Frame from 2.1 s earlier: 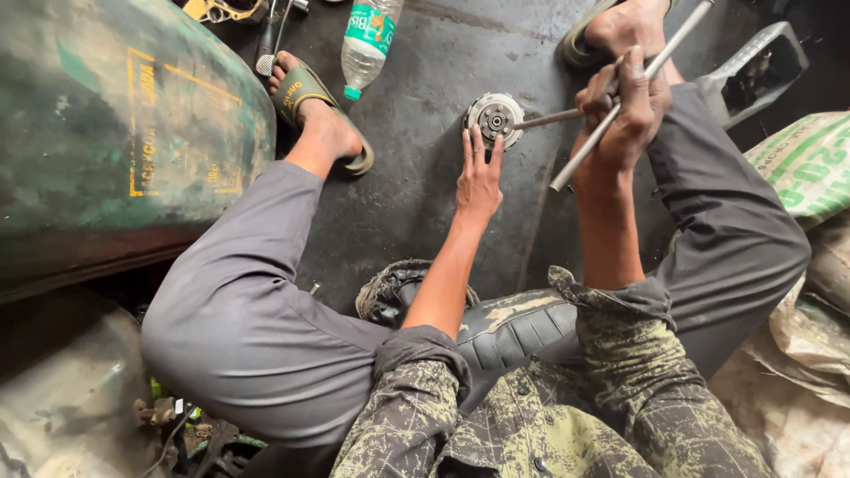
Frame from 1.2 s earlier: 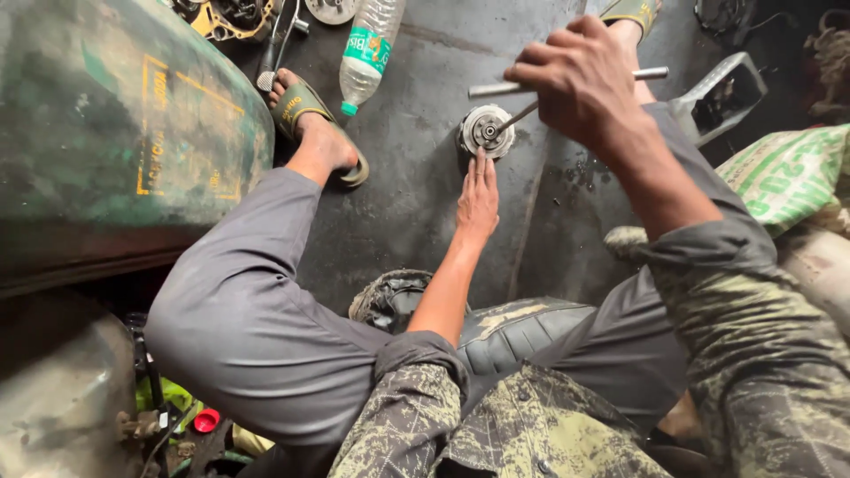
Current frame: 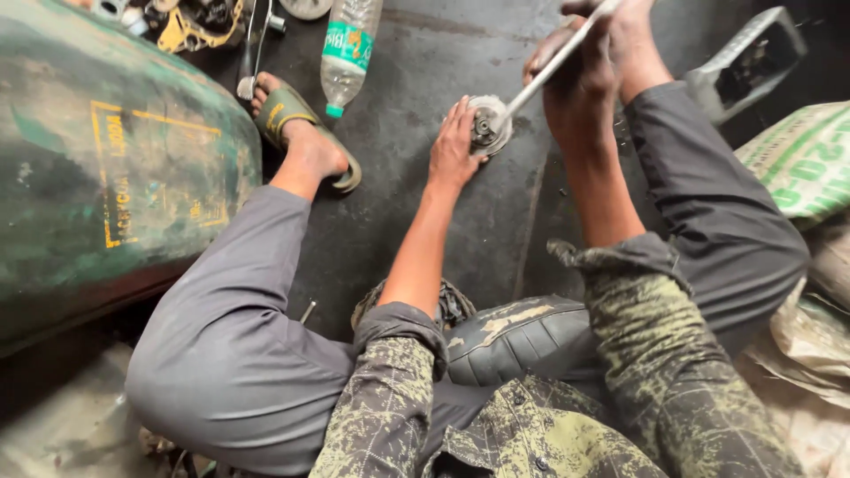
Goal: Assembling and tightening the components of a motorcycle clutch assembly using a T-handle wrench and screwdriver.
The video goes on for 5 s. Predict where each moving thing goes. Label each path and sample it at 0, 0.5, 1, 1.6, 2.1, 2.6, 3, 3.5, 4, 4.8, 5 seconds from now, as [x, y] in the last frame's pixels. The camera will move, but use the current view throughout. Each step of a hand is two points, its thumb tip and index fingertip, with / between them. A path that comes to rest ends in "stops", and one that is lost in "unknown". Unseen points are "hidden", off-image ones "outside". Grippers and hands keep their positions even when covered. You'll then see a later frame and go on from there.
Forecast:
steel T-handle wrench: [551, 69] [556, 86] [546, 128] [542, 115] [540, 123] [544, 136] [546, 122] [557, 144] [574, 142] [574, 135] [575, 131]
round metal clutch assembly: [483, 126] [479, 141] [472, 155] stops
left hand: [485, 158]/[475, 107] [463, 157]/[470, 123] [481, 185]/[457, 134] stops
right hand: [611, 19]/[567, 10] [579, 14]/[545, 30] [544, 96]/[511, 75] [608, 90]/[574, 57] [517, 106]/[495, 97] [594, 86]/[548, 76] [518, 121]/[490, 116] [583, 91]/[553, 107] [604, 150]/[593, 113] [582, 150]/[586, 111] [612, 123]/[566, 119]

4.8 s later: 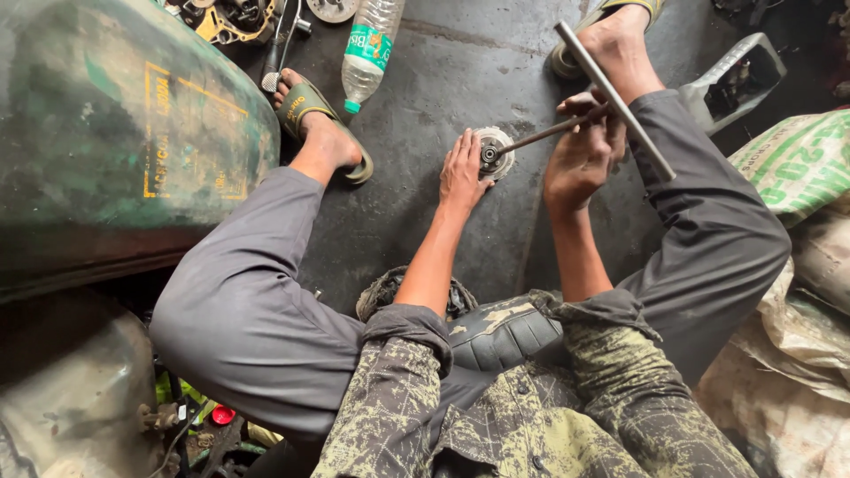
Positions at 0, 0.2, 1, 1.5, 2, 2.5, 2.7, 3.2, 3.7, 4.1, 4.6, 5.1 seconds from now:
steel T-handle wrench: [591, 114] [591, 115] [596, 129] [555, 128] [543, 130] [525, 117] [516, 109] [521, 106] [530, 74] [524, 118] [531, 125] [523, 120]
left hand: [491, 183]/[475, 132] [491, 182]/[476, 132] [496, 179]/[462, 131] [497, 183]/[461, 132] [497, 183]/[462, 133] [496, 183]/[462, 134] [497, 182]/[462, 133] [496, 184]/[461, 135] [495, 184]/[460, 133] [488, 186]/[445, 143] [501, 184]/[463, 133] [496, 183]/[458, 136]
right hand: [599, 128]/[603, 92] [627, 107]/[583, 104] [665, 112]/[592, 101] [606, 101]/[553, 99] [596, 103]/[545, 105] [573, 79]/[525, 92] [505, 86]/[497, 64] [490, 74]/[491, 72] [512, 16]/[518, 30] [499, 74]/[509, 85] [503, 92]/[511, 94] [455, 139]/[444, 124]

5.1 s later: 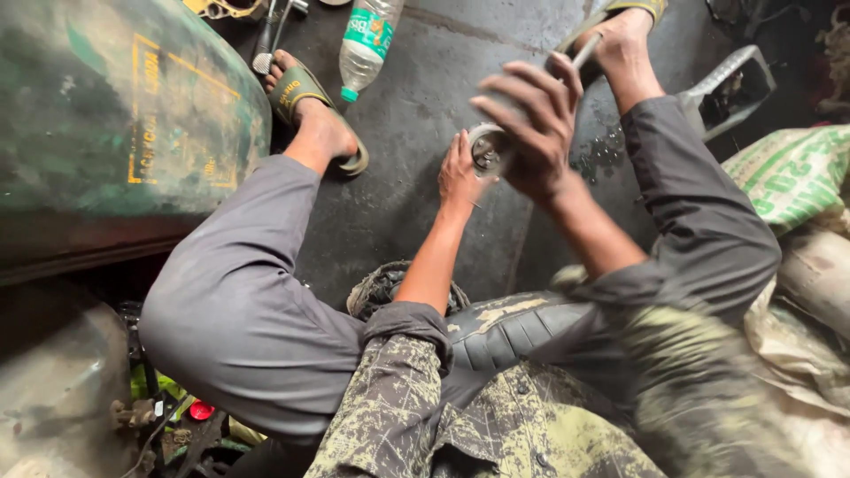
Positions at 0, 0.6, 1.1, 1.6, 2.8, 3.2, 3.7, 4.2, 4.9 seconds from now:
steel T-handle wrench: [542, 113] [589, 97] [550, 102] [546, 117] [519, 200] [516, 201] [538, 230] [605, 158] [525, 134]
right hand: [471, 129]/[461, 113] [659, 38]/[603, 69] [500, 95]/[480, 78] [578, 52]/[544, 63] [476, 220]/[492, 192] [460, 211]/[474, 209] [520, 248]/[519, 242] [614, 155]/[611, 151] [518, 138]/[530, 132]

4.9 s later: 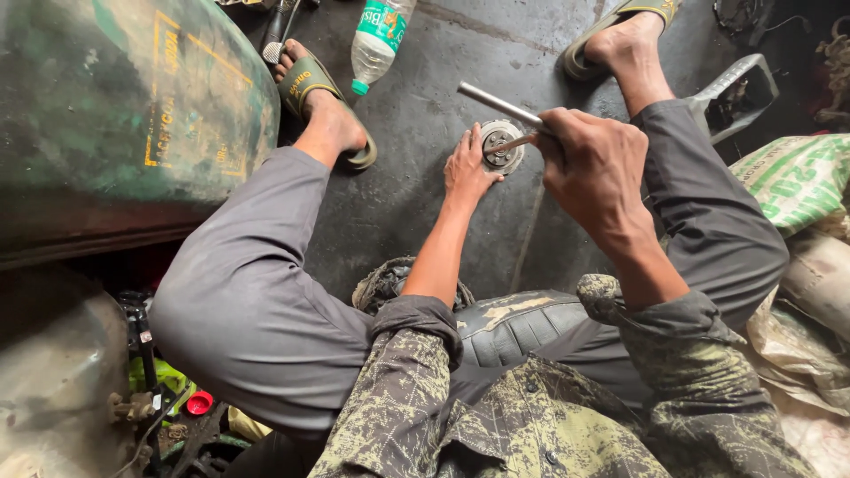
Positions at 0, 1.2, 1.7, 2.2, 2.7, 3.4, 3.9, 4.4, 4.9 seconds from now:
steel T-handle wrench: [542, 133] [544, 120] [545, 114] [560, 122] [577, 97] [586, 116] [587, 103] [580, 132] [613, 151]
right hand: [534, 136]/[547, 131] [541, 121]/[547, 119] [539, 110]/[556, 114] [519, 99]/[541, 103] [649, 76]/[589, 77] [630, 99]/[586, 90] [604, 116]/[590, 85] [635, 97]/[586, 110] [694, 134]/[619, 144]

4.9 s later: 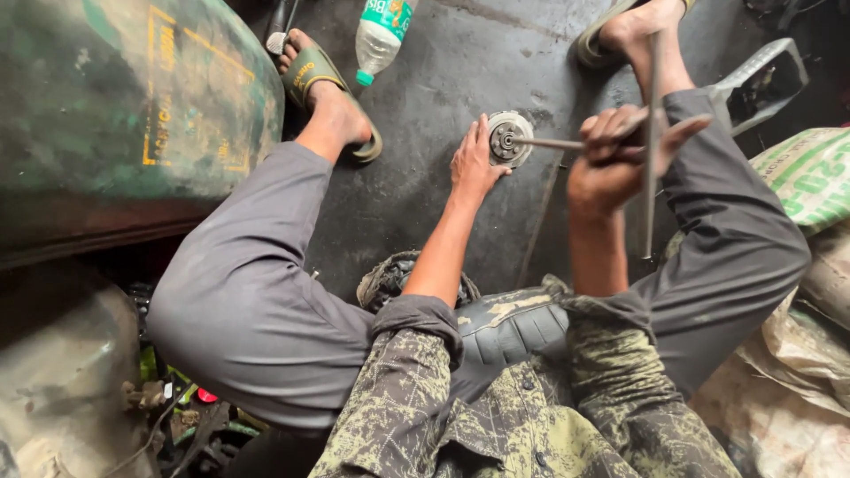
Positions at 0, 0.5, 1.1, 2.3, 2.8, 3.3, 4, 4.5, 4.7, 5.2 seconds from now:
steel T-handle wrench: [618, 150] [639, 134] [597, 116] [561, 95] [567, 93] [580, 102] [592, 93] [581, 99] [534, 152] [403, 205]
right hand: [703, 134]/[624, 143] [726, 108]/[661, 107] [669, 83]/[610, 89] [625, 53]/[578, 71] [578, 111]/[588, 65] [608, 86]/[583, 73] [636, 66]/[602, 62] [661, 91]/[601, 72] [627, 92]/[576, 73] [450, 221]/[438, 213]

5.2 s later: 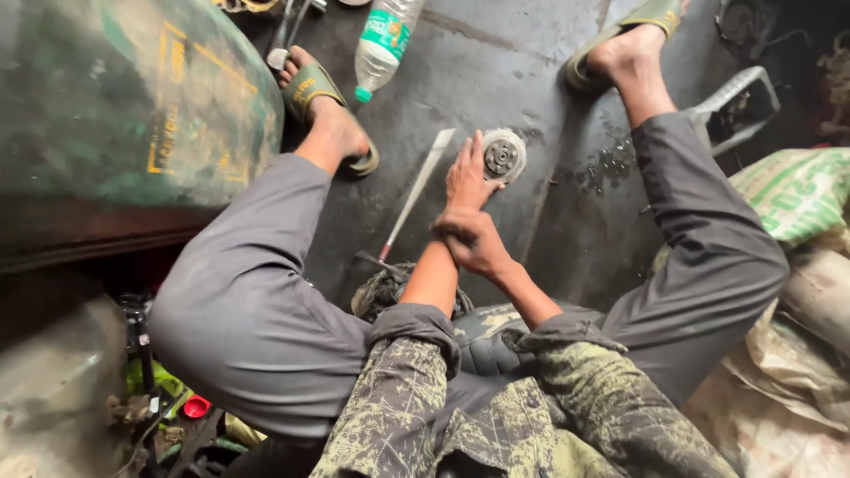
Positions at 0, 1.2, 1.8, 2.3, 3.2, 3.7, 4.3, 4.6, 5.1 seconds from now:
steel T-handle wrench: [402, 219] [466, 175] [593, 142] [563, 123] [554, 92] [570, 136] [567, 110] [558, 100] [573, 121]
round metal clutch assembly: [501, 155] [508, 168] [508, 168] [508, 168] [508, 168] [508, 168] [508, 168] [508, 168] [481, 152]
left hand: [502, 186]/[475, 128] [449, 135]/[443, 127] [544, 134]/[558, 111] [537, 129]/[536, 119] [520, 118]/[520, 108] [539, 127]/[533, 128] [543, 127]/[547, 110] [525, 142]/[521, 107] [493, 174]/[453, 124]
right hand: [449, 234]/[437, 226] [529, 175]/[515, 169] [593, 110]/[597, 102] [561, 97]/[572, 101] [527, 83]/[552, 85] [526, 122]/[535, 93] [535, 71]/[535, 88] [530, 72]/[515, 65] [594, 80]/[559, 69]

